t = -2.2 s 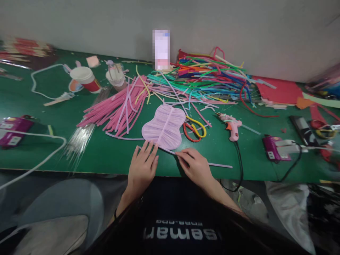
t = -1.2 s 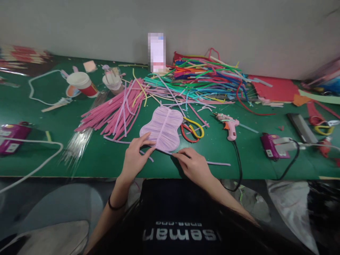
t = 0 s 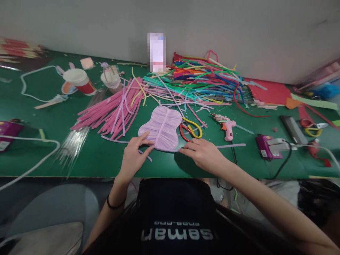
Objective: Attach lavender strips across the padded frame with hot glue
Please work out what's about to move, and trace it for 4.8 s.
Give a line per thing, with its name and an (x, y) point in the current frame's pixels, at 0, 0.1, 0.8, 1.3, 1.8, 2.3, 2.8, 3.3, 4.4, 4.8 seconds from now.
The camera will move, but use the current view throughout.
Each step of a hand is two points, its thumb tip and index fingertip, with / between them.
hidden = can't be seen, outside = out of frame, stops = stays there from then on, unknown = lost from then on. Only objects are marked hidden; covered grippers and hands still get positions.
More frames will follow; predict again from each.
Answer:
lavender pipe cleaner strip: (199, 148) (199, 145) (184, 130) (183, 130) (183, 129) (182, 129) (183, 129) (192, 139) (191, 134) (185, 130)
right hand: (188, 153)/(180, 152) (187, 151)/(181, 152) (181, 142)/(179, 145) (182, 141)/(178, 145) (182, 141)/(178, 145) (180, 142)/(178, 145) (180, 143)/(178, 144) (188, 143)/(184, 140) (191, 132)/(190, 133) (185, 129)/(185, 128)

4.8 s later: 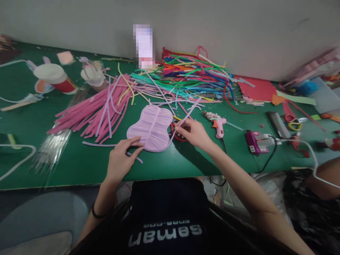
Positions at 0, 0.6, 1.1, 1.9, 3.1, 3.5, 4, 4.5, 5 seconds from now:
lavender padded butterfly-shaped frame: (151, 128) (151, 128) (151, 128) (151, 129) (150, 129) (150, 128) (146, 132) stops
lavender pipe cleaner strip: (176, 130) (172, 129) (170, 129) (167, 129) (166, 130) (166, 129) (162, 132) stops
left hand: (143, 147)/(141, 137) (143, 147)/(142, 137) (143, 147)/(142, 138) (143, 147)/(142, 138) (145, 147)/(144, 137) (145, 147)/(144, 138) (140, 151)/(141, 142) (138, 153)/(138, 145) (137, 153)/(138, 145)
right hand: (176, 129)/(175, 128) (172, 130)/(172, 126) (170, 130)/(170, 124) (169, 130)/(167, 129) (167, 131)/(163, 124) (167, 131)/(155, 104) (163, 136)/(153, 124) (161, 137)/(150, 128) (160, 132)/(153, 125)

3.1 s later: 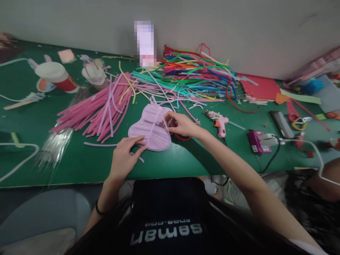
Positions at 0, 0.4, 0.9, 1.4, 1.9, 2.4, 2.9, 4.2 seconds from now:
lavender padded butterfly-shaped frame: (152, 128) (152, 128) (148, 131) (146, 132) (146, 132) (145, 133) (145, 133) (139, 136)
lavender pipe cleaner strip: (167, 129) (167, 128) (164, 131) (162, 132) (161, 132) (160, 131) (160, 131) (156, 137)
left hand: (147, 146)/(145, 137) (147, 146)/(145, 137) (142, 150)/(142, 141) (139, 152)/(139, 144) (139, 152)/(139, 144) (139, 153)/(139, 145) (137, 152)/(139, 144) (158, 159)/(159, 148)
right hand: (168, 131)/(164, 123) (169, 130)/(156, 103) (164, 135)/(154, 123) (162, 136)/(152, 128) (162, 131)/(155, 124) (160, 131)/(157, 125) (160, 132)/(157, 125) (155, 137)/(153, 130)

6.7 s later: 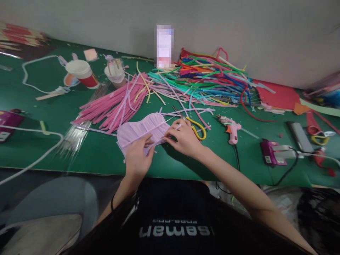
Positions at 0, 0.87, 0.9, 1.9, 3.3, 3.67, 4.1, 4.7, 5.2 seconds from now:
left hand: (153, 146)/(152, 135) (153, 146)/(152, 133) (153, 146)/(152, 133) (155, 143)/(155, 132) (160, 143)/(164, 131) (154, 144)/(155, 131) (154, 143)/(154, 130) (154, 143)/(157, 143) (155, 143)/(158, 143)
right hand: (164, 139)/(165, 138) (165, 142)/(167, 142) (165, 142)/(167, 142) (169, 138)/(167, 139) (171, 135)/(170, 139) (170, 136)/(169, 139) (174, 140)/(168, 138) (177, 138)/(169, 141) (176, 137)/(169, 141)

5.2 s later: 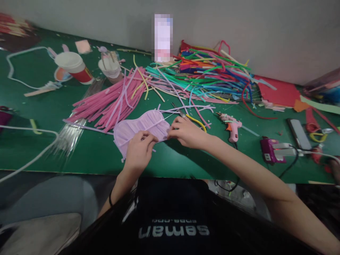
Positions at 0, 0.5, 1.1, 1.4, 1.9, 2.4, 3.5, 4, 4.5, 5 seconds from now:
lavender pipe cleaner strip: (165, 138) (165, 137) (168, 137) (168, 136) (169, 135) (170, 133) (170, 131) stops
left hand: (154, 142)/(157, 141) (153, 143)/(158, 142) (153, 143)/(158, 142) (154, 143)/(158, 142) (159, 142)/(161, 138) (165, 141)/(164, 122) (163, 139)/(168, 131) (164, 138)/(171, 137) stops
right hand: (176, 135)/(168, 139) (173, 133)/(168, 136) (175, 132)/(174, 130) (173, 131)/(173, 127) (175, 130)/(173, 128) (175, 128)/(172, 128) (172, 125)/(169, 118) (171, 125)/(165, 120) (171, 124)/(164, 121) (170, 123)/(165, 124)

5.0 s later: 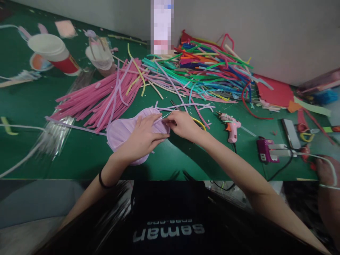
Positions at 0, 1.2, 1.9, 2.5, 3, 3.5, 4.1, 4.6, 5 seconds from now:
lavender padded butterfly-shaped frame: (137, 135) (137, 135) (136, 135) (153, 118) (179, 107) (181, 100) (178, 90) (176, 88) (177, 87)
lavender pipe cleaner strip: (169, 130) (169, 130) (169, 131) (176, 124) hidden hidden hidden hidden hidden
left hand: (163, 140)/(169, 138) (163, 140)/(169, 137) (163, 139)/(168, 137) (159, 115)/(156, 83) (179, 105)/(177, 104) (195, 89)/(187, 89) (190, 70)/(177, 75) (186, 72)/(178, 75) (186, 70)/(176, 74)
right hand: (169, 123)/(163, 124) (167, 124)/(163, 127) (174, 117)/(172, 124) (175, 108)/(173, 108) (192, 101)/(189, 98) (191, 92)/(187, 88) (192, 77)/(186, 72) (189, 76)/(184, 75) (186, 76)/(183, 75)

